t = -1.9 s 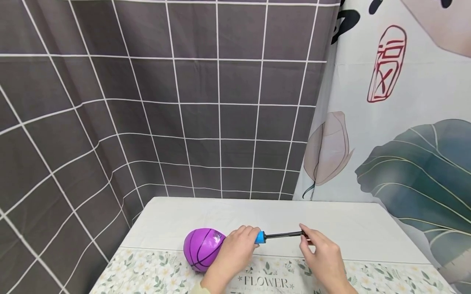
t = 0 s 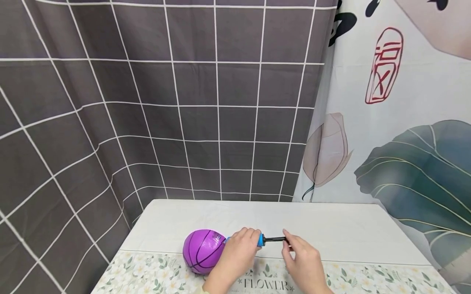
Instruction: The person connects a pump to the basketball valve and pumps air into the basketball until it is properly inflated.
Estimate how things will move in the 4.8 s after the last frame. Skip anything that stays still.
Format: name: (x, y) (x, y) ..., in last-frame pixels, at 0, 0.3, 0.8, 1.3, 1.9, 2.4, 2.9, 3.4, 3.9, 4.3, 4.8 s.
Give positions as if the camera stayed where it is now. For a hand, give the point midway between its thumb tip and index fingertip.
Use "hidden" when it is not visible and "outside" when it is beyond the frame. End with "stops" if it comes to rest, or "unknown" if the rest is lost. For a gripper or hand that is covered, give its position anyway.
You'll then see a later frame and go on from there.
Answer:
right hand: (288, 238) (277, 243) (306, 233) (290, 237) (296, 239) (302, 236) (279, 242) (308, 234) (280, 240) (300, 235) (292, 237)

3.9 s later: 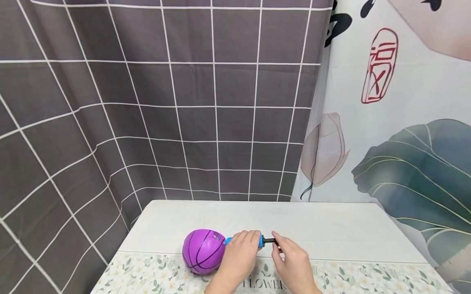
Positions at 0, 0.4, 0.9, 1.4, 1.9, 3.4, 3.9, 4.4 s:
right hand: (278, 239) (298, 234) (290, 236) (294, 237) (295, 234) (284, 242) (299, 234) (283, 241)

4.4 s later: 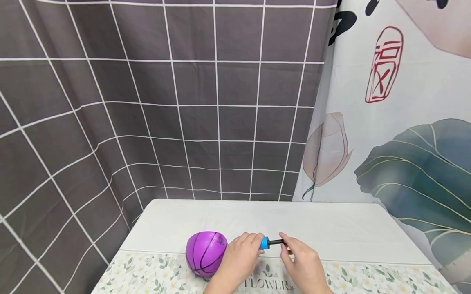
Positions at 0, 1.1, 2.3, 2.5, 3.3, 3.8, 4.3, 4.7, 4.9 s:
right hand: (285, 241) (292, 242) (302, 237) (303, 236) (300, 236) (287, 240) (297, 236) (299, 237) (283, 242)

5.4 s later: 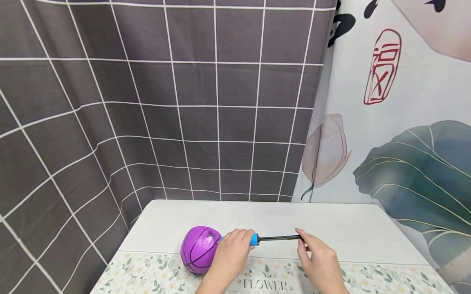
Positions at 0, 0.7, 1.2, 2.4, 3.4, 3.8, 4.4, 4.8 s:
blue hand pump with black plunger: (255, 239) (261, 247) (254, 241) (259, 244) stops
left hand: (257, 242) (265, 248) (256, 243) (261, 246) stops
right hand: (300, 238) (278, 246) (296, 240) (287, 244) (279, 246) (297, 238) (290, 240) (277, 244)

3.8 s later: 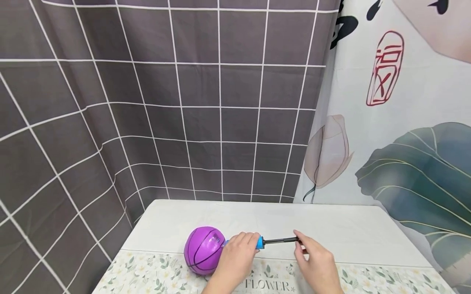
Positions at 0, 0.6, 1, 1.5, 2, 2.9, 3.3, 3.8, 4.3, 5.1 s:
right hand: (299, 239) (292, 241) (279, 244) (305, 239) (287, 241) (307, 240) (296, 239) (277, 245) (303, 240) (284, 242)

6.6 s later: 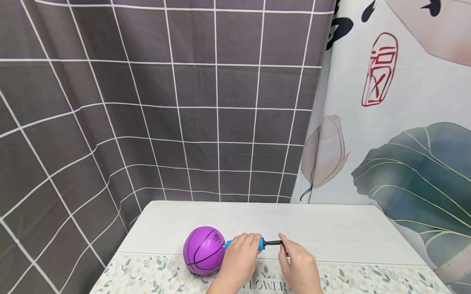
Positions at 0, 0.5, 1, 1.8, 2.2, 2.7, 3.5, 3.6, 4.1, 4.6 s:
right hand: (285, 242) (284, 242) (305, 237) (276, 244) (298, 239) (299, 240) (278, 244) (282, 243) (303, 239) (278, 245)

